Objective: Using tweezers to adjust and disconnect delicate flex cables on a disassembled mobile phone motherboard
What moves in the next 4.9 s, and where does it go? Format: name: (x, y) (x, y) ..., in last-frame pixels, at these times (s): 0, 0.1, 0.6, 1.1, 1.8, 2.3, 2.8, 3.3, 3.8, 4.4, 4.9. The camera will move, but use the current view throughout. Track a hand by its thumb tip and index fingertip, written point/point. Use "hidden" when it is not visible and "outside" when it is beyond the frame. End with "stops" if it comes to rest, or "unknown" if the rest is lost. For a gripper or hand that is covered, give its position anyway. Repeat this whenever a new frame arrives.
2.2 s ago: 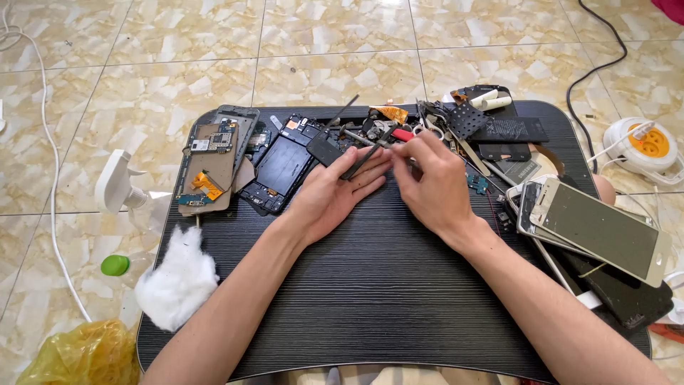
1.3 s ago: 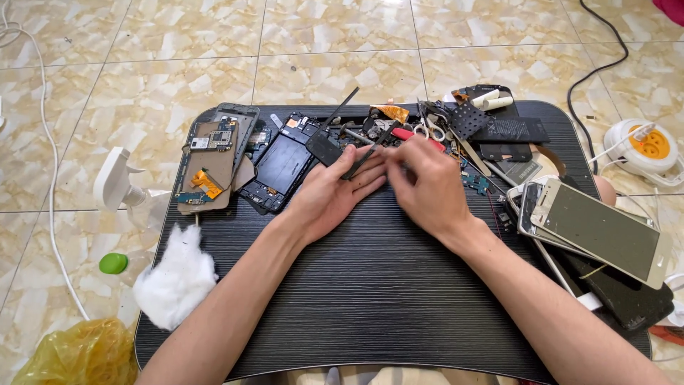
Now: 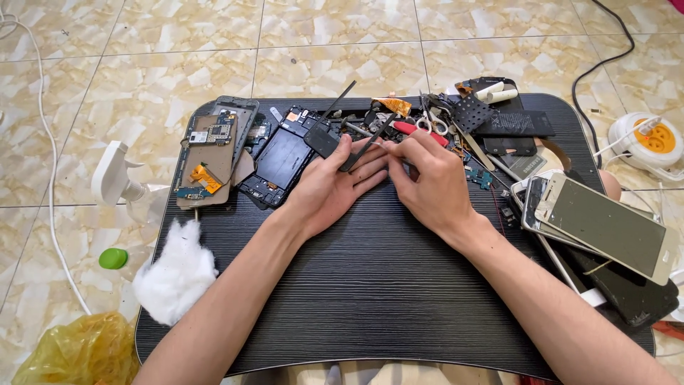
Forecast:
left hand: (344, 134)/(380, 135) (344, 133)/(380, 136) (343, 133)/(379, 137) (343, 134)/(379, 138) (357, 144)/(383, 134) (353, 140)/(386, 136) (350, 139)/(385, 139) (349, 138)/(384, 136) (351, 140)/(385, 137) (345, 136)/(382, 134) (346, 136)/(384, 135)
right hand: (390, 153)/(390, 156) (387, 153)/(389, 158) (392, 153)/(391, 154) (388, 157)/(387, 158) (383, 153)/(381, 148) (389, 151)/(382, 144) (387, 153)/(377, 146) (384, 156)/(374, 149) (380, 154)/(380, 149) (376, 155)/(375, 151) (382, 153)/(379, 148)

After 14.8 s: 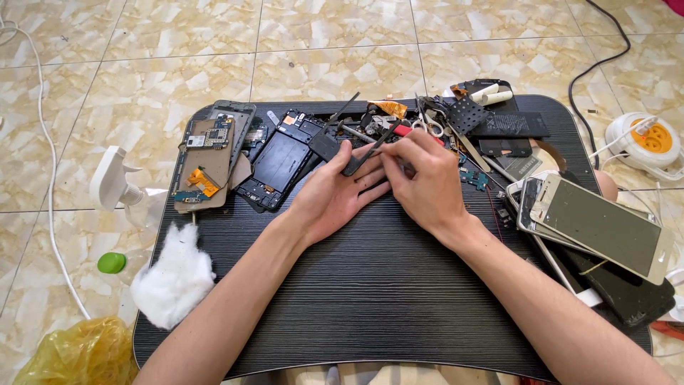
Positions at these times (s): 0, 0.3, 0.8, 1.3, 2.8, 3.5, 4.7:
small thin metal tool: (377, 151) (384, 146) (382, 146) (380, 147) (389, 139) stops
left hand: (345, 139)/(383, 142) (345, 139)/(383, 143) (346, 140)/(384, 143) (346, 141)/(384, 143) (363, 162)/(386, 143) stops
right hand: (382, 153)/(382, 151) (389, 149)/(387, 148) (388, 150)/(386, 148) (385, 151)/(384, 150) (393, 145)/(390, 139) stops

